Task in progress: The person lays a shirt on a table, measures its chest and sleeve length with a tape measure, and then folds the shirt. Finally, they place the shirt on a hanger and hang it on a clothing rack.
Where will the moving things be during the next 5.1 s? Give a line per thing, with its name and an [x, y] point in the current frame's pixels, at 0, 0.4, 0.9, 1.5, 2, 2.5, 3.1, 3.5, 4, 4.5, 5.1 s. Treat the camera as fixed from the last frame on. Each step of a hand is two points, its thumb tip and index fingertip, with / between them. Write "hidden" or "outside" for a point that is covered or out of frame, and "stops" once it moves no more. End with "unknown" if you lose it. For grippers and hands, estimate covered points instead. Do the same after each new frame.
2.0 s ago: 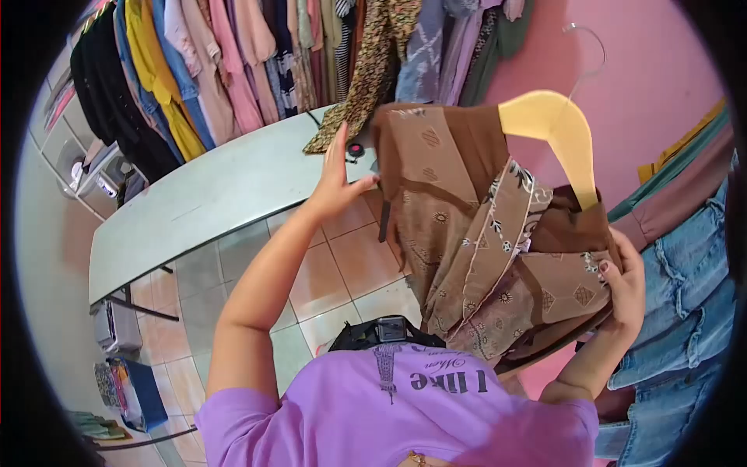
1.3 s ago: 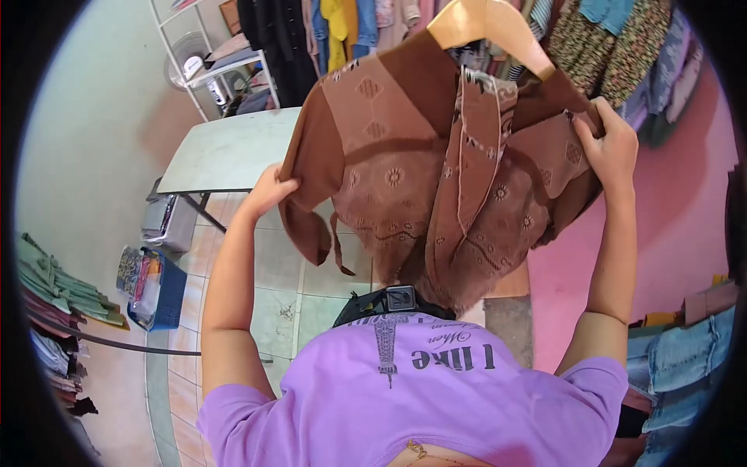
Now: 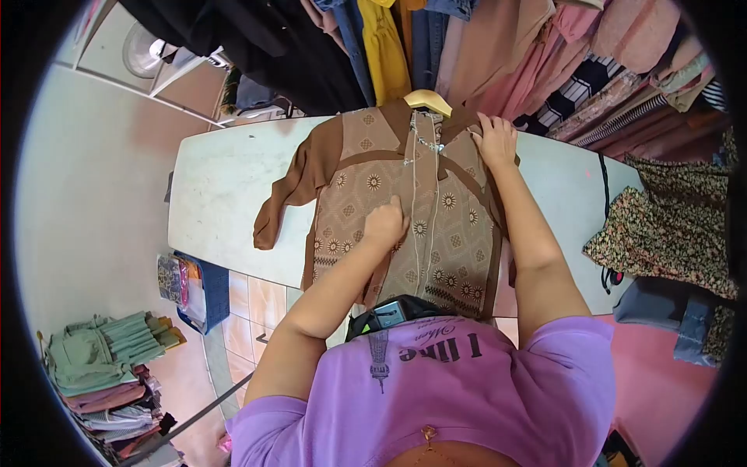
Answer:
brown patterned dress on a wooden hanger: [403, 210] [406, 212] [406, 212] [406, 212] [415, 204] [416, 206] [421, 212] [418, 226] [399, 219] [396, 212] [409, 228]
tan patterned scarf: [414, 210] [398, 212] [215, 146] [210, 189] [208, 203] stops
dark floral print dress: [668, 224] [668, 224] [668, 224] [668, 224] [668, 224] [692, 216] [694, 231] stops
left hand: [408, 218]/[393, 208] [374, 189]/[376, 183] [131, 119]/[144, 104] [198, 173]/[184, 163] [354, 239]/[353, 204] [360, 234]/[354, 198] [359, 241]/[352, 207] [355, 241]/[343, 210] [320, 254]/[307, 228] [282, 195]/[277, 176] [232, 237]/[225, 213]
right hand: [475, 135]/[483, 118] [447, 226]/[457, 200] [443, 220]/[453, 198] [461, 222]/[473, 202] [519, 244]/[528, 234] [658, 217]/[649, 216] [528, 234]/[529, 230] [539, 214]/[554, 193] [474, 229]/[481, 207] [466, 228]/[477, 211] [602, 266]/[613, 266]

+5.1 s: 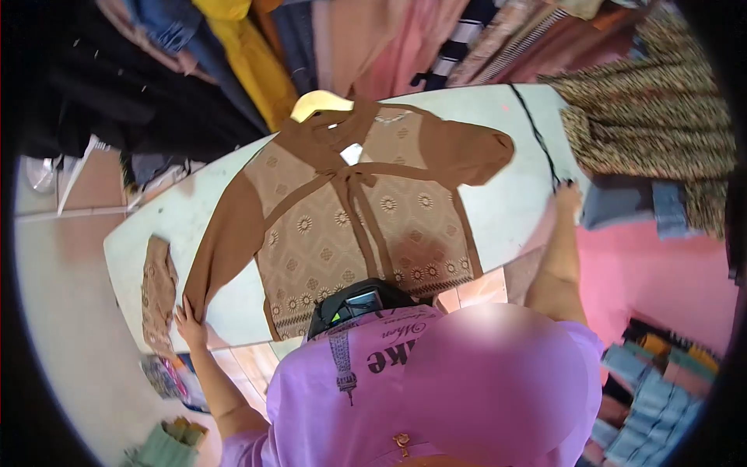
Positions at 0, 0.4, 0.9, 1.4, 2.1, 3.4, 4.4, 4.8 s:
black and pink tape measure with strap: [567, 186] [573, 194] [667, 272] [438, 223] [456, 210] [360, 183] [355, 200] [357, 199]
left hand: [200, 316]/[183, 296] [223, 276]/[200, 254] [229, 295]/[207, 279] [279, 280]/[262, 259] [261, 276]/[253, 263] [248, 221]/[231, 201] [258, 227]/[258, 227] [255, 227]/[254, 226]
right hand: [560, 181]/[571, 177] [566, 191]/[576, 189] [667, 268]/[670, 264] [427, 237]/[430, 219] [445, 223]/[444, 211] [340, 185]/[341, 177] [340, 212]/[336, 198] unknown

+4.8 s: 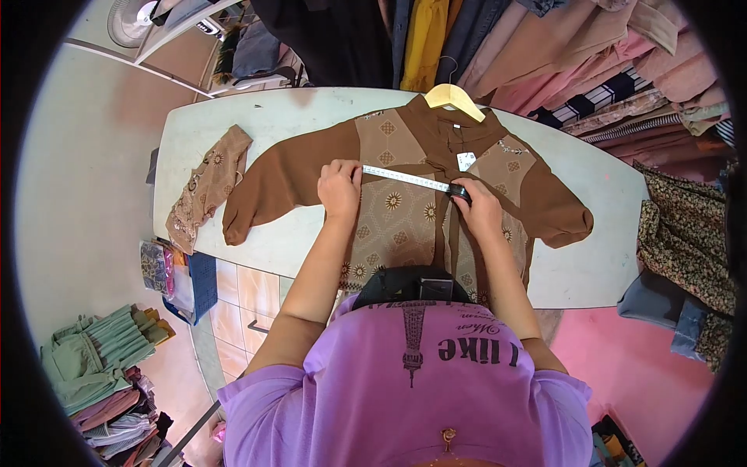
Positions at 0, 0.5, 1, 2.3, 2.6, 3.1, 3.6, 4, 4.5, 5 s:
black and pink tape measure with strap: [461, 192] [463, 193] [514, 201] [535, 202] [535, 201] [533, 204] [532, 204] [533, 203] [548, 225] [571, 293]
left hand: [357, 168]/[355, 167] [367, 190]/[361, 168] [366, 187]/[363, 166] [367, 180]/[366, 159] [365, 180]/[366, 159] [363, 184]/[363, 164] [362, 184]/[363, 161] [363, 183]/[364, 157] [359, 187]/[361, 165] [353, 181]/[354, 158]

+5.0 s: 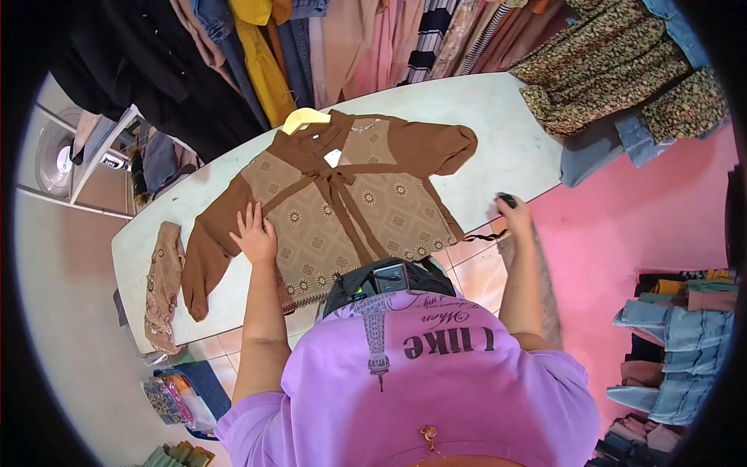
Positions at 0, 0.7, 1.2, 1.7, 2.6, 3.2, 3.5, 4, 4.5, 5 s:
brown patterned dress on a wooden hanger: [344, 210] [348, 205] [349, 213] [351, 214] [350, 228] stops
black and pink tape measure with strap: [507, 201] [539, 145] [526, 169] [546, 135] [403, 130] [399, 119] [401, 117] [402, 119] [435, 110] [443, 119]
left hand: [264, 222]/[257, 204] [266, 219]/[257, 201] [301, 164]/[303, 152] [365, 138]/[373, 115] [383, 130]/[387, 134] [340, 120]/[336, 121] [341, 121]/[337, 121] [341, 122]/[338, 123] [381, 114]/[382, 110] [408, 115]/[404, 116]
right hand: [498, 200]/[498, 197] [536, 151]/[537, 144] [524, 173]/[520, 165] [536, 134]/[535, 137] [401, 136]/[402, 125] [399, 123]/[401, 115] [401, 121]/[403, 114] [402, 122]/[404, 115] [431, 115]/[434, 106] [443, 123]/[443, 115]

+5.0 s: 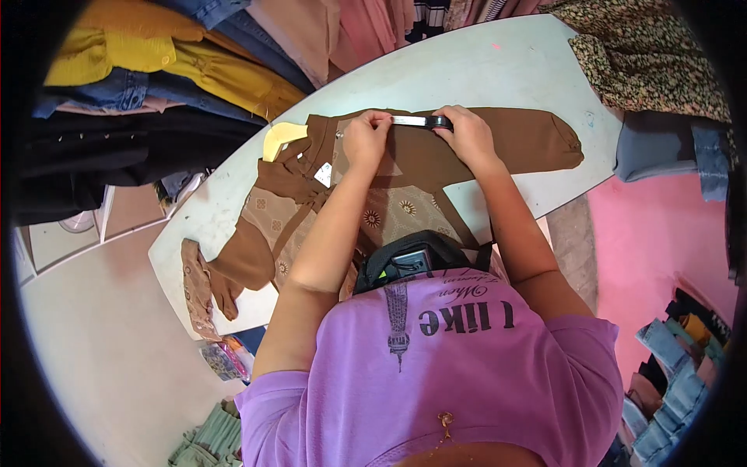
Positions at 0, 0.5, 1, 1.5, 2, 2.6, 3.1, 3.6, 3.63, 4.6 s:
black and pink tape measure with strap: [439, 123] [540, 115] [587, 123] [588, 126] [586, 127] [524, 152] [473, 153] [454, 150] [454, 150] [460, 184]
left hand: [393, 120]/[390, 121] [388, 105]/[381, 104] [388, 107]/[383, 106] [389, 107]/[382, 106] [381, 108]/[379, 107] [463, 135]/[469, 138] [469, 135]/[468, 139] [443, 98]/[438, 95] [442, 98]/[437, 95] [434, 104]/[429, 101]
right hand: [438, 129]/[439, 118] [537, 121]/[538, 110] [585, 131]/[585, 120] [586, 132]/[585, 121] [583, 133]/[583, 122] [518, 156]/[526, 144] [471, 158]/[482, 144] [450, 158]/[459, 139] [450, 158]/[459, 138] [454, 188]/[463, 171]

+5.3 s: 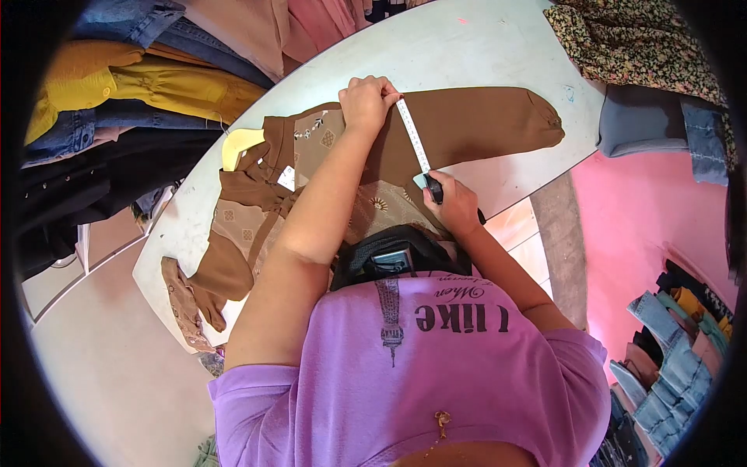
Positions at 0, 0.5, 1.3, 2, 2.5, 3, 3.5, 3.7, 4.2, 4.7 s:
brown patterned dress on a wooden hanger: [348, 216] [328, 230] [340, 238] [320, 233] [303, 232] [301, 233] [317, 207] [326, 196] [344, 196] [347, 200]
black and pink tape measure with strap: [433, 188] [489, 191] [467, 266] [454, 230] [442, 198] [460, 83] [484, 191] [515, 191] [573, 183] [567, 236]
left hand: [398, 96]/[390, 95] [270, 152]/[266, 140] [257, 243]/[246, 243] [234, 266]/[232, 265] [219, 297]/[219, 300] [221, 305]/[220, 307] [218, 307]/[216, 310] [220, 311]/[214, 317] [302, 314]/[291, 306] [332, 309]/[325, 301]
right hand: [426, 189]/[435, 173] [485, 193]/[486, 176] [451, 265]/[449, 258] [421, 99]/[444, 88] [435, 201]/[470, 168] [463, 58]/[482, 50] [485, 180]/[499, 154] [516, 183]/[529, 158] [577, 163]/[568, 154] [567, 222]/[564, 222]

